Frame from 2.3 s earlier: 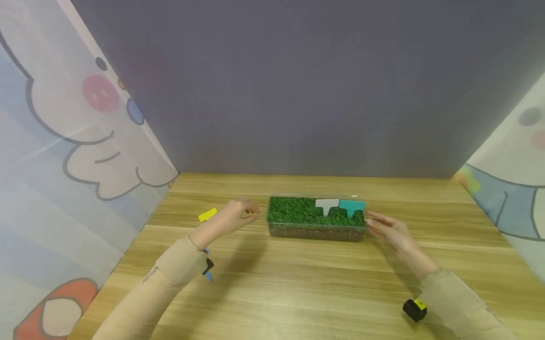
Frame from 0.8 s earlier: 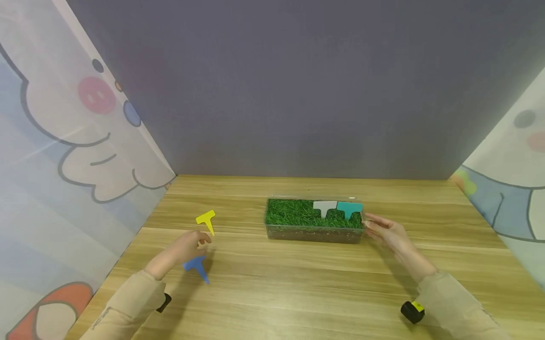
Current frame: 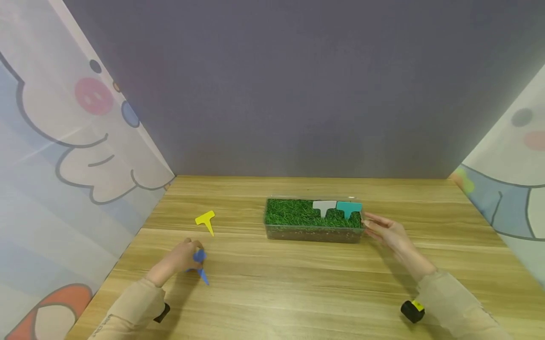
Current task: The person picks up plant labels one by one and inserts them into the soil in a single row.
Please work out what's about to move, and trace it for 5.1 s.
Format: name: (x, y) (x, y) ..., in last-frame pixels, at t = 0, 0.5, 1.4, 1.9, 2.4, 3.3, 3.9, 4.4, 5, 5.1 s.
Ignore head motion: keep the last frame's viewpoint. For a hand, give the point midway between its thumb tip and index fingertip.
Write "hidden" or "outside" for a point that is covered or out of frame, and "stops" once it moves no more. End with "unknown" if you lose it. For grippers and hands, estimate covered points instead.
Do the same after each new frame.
blue plant label: (198, 263) (198, 262) (197, 263) (198, 260) (207, 256) (226, 237) (248, 220) (262, 210) (277, 206) (278, 207)
left hand: (196, 266) (194, 266) (191, 265) (194, 257) (204, 251) (221, 233) (245, 214) (259, 205) (274, 202) (277, 201)

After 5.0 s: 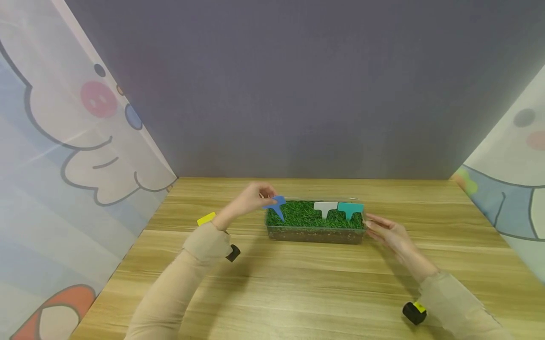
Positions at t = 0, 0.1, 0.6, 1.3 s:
blue plant label: (277, 206) (278, 206) (290, 204) (299, 204)
left hand: (276, 203) (278, 202) (292, 201) (303, 200)

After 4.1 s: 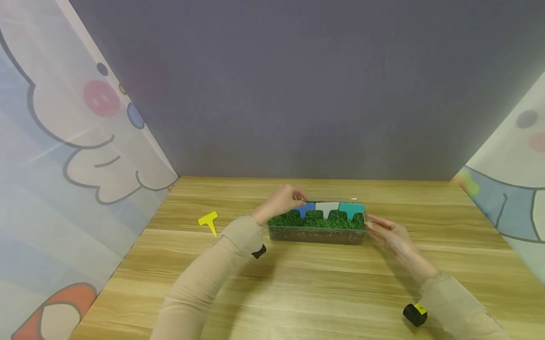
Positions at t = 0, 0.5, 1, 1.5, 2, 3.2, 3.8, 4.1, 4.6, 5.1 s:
left hand: (308, 205) (296, 206) (278, 209) (254, 208) (235, 211) (207, 216) (206, 218) (206, 220) stops

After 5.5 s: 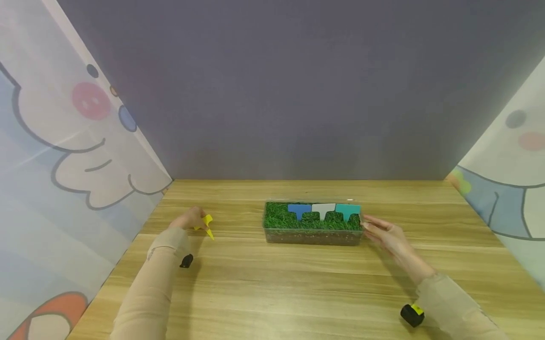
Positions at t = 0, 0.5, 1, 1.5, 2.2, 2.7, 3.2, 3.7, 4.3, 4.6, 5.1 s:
yellow plant label: (207, 224) (206, 225) (204, 224) (204, 223) (212, 223) (220, 216) (231, 208) (242, 202) (259, 200) (265, 200) (272, 202)
left hand: (201, 228) (202, 230) (201, 230) (200, 219) (211, 219) (220, 213) (231, 205) (242, 199) (258, 196) (264, 195) (272, 198)

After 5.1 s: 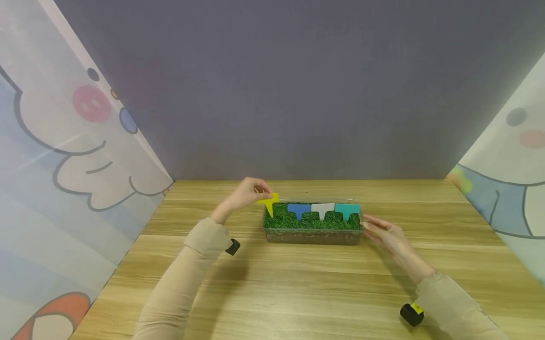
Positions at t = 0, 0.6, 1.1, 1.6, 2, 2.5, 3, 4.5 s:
yellow plant label: (268, 202) (274, 205) (274, 207) stops
left hand: (271, 198) (276, 201) (276, 204) (278, 207) (279, 209) (280, 210) (282, 210) (272, 204)

